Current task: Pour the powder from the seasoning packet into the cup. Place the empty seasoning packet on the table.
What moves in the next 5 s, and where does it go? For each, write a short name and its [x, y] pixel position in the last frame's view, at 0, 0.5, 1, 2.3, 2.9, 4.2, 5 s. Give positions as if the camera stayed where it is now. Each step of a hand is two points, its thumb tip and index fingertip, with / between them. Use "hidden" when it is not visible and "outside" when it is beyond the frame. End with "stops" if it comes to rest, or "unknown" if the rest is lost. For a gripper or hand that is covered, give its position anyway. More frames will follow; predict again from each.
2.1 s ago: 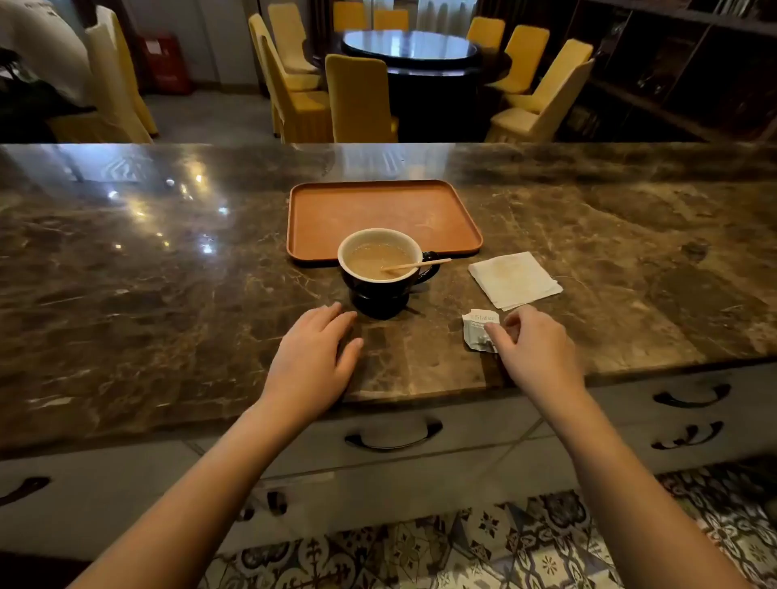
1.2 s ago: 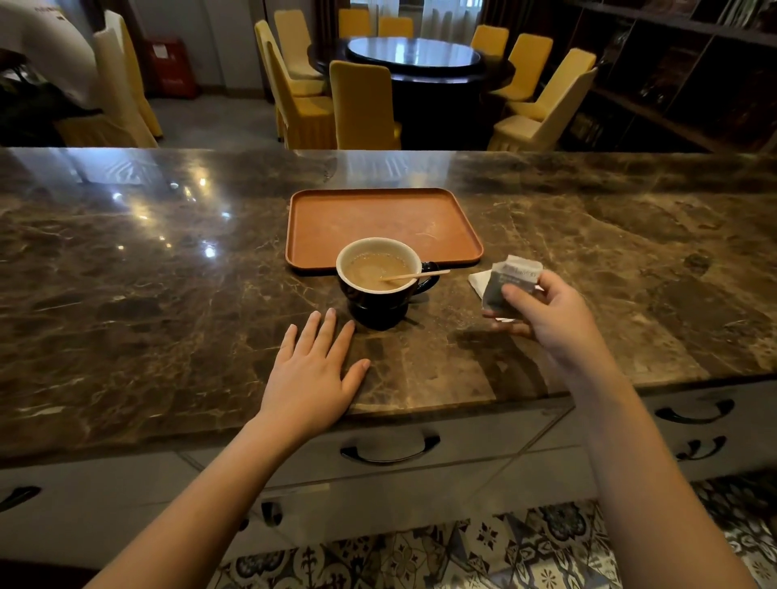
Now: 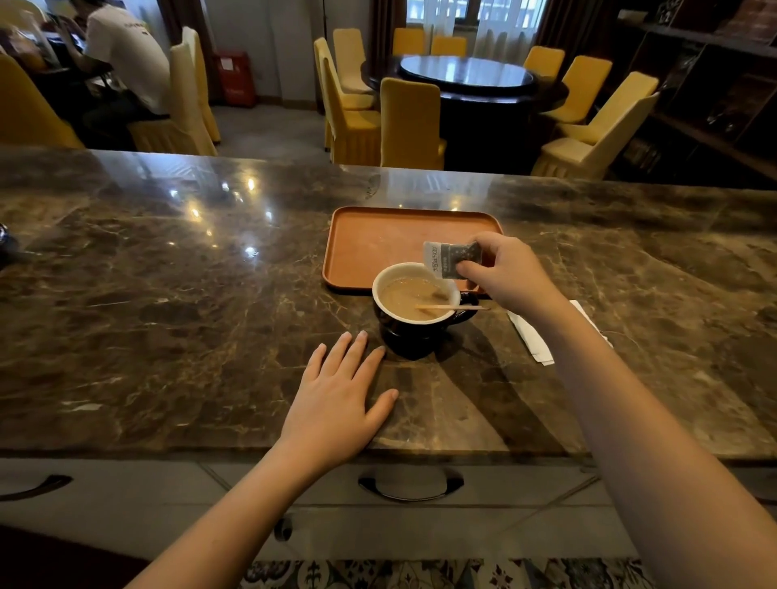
green and white seasoning packet: [450, 260] [449, 261] [448, 262] [450, 261] [470, 250] [569, 331] [556, 378]
right hand: [455, 262]/[454, 258] [450, 266]/[456, 267] [442, 265]/[449, 264] [444, 267]/[447, 265] [459, 257]/[459, 239] [568, 328]/[571, 318] [557, 368]/[555, 364]

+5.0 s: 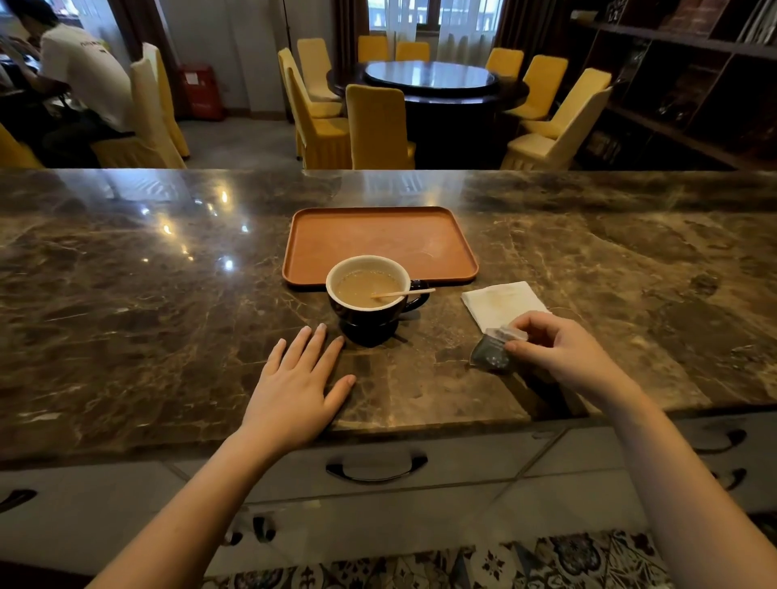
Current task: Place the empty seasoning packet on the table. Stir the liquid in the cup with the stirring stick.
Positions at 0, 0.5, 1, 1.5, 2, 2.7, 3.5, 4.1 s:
green and white seasoning packet: [495, 350] [483, 368] stops
wooden stirring stick: [404, 293] [404, 293] [404, 293] [384, 288] [394, 278] [397, 275] [404, 273] [375, 285]
right hand: [501, 342]/[498, 338] [487, 358]/[490, 357] [454, 320]/[450, 292] [396, 276]/[382, 274] [404, 268]/[390, 265] [407, 255]/[394, 261] [411, 241]/[403, 253] [376, 259]/[365, 269]

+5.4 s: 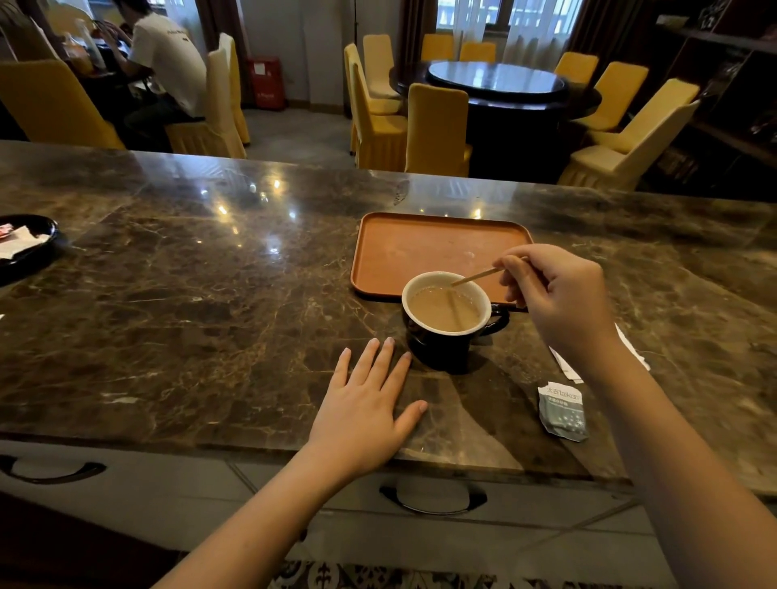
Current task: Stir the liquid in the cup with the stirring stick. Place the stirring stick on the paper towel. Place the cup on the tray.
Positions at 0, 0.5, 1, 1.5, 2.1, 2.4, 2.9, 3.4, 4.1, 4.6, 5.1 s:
wooden stirring stick: [481, 274] [499, 283] [509, 295] [536, 296] [619, 350] [608, 362] [606, 368] hidden hidden hidden [615, 387]
black cup with white interior: [446, 318] [446, 318] [446, 318] [446, 318] [446, 318] [446, 318] [446, 318] [446, 318] [445, 319] [445, 319] [466, 279]
right hand: [509, 259]/[495, 255] [525, 267]/[511, 267] [533, 281]/[517, 281] [570, 291]/[549, 282] [654, 371]/[642, 352] [631, 397]/[628, 371] [627, 403]/[630, 396] [517, 325]/[517, 292] [490, 313]/[490, 325] [489, 313]/[491, 326] [509, 275]/[520, 288]

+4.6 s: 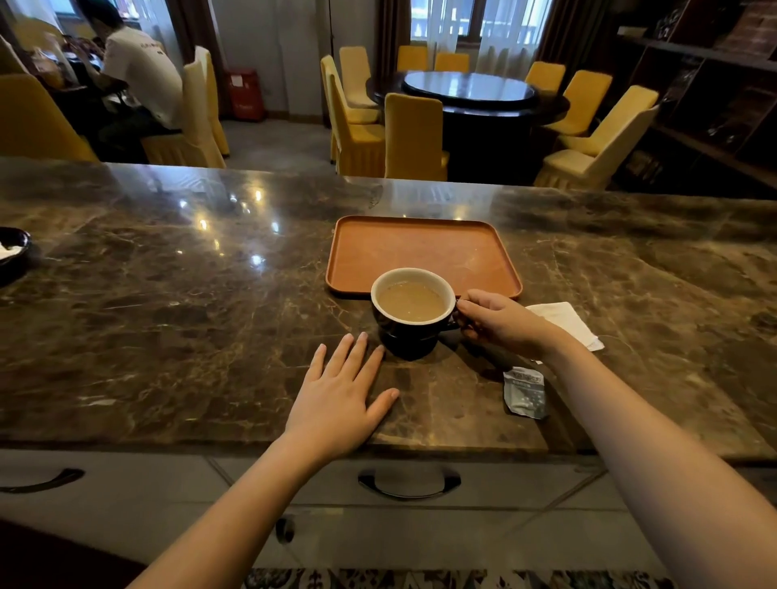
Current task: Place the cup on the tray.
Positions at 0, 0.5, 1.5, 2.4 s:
black cup with white interior: [413, 311] [432, 273] [426, 240] [423, 235]
right hand: [455, 305]/[458, 316] [473, 269]/[482, 280] [459, 239]/[460, 253] [454, 235]/[453, 247]

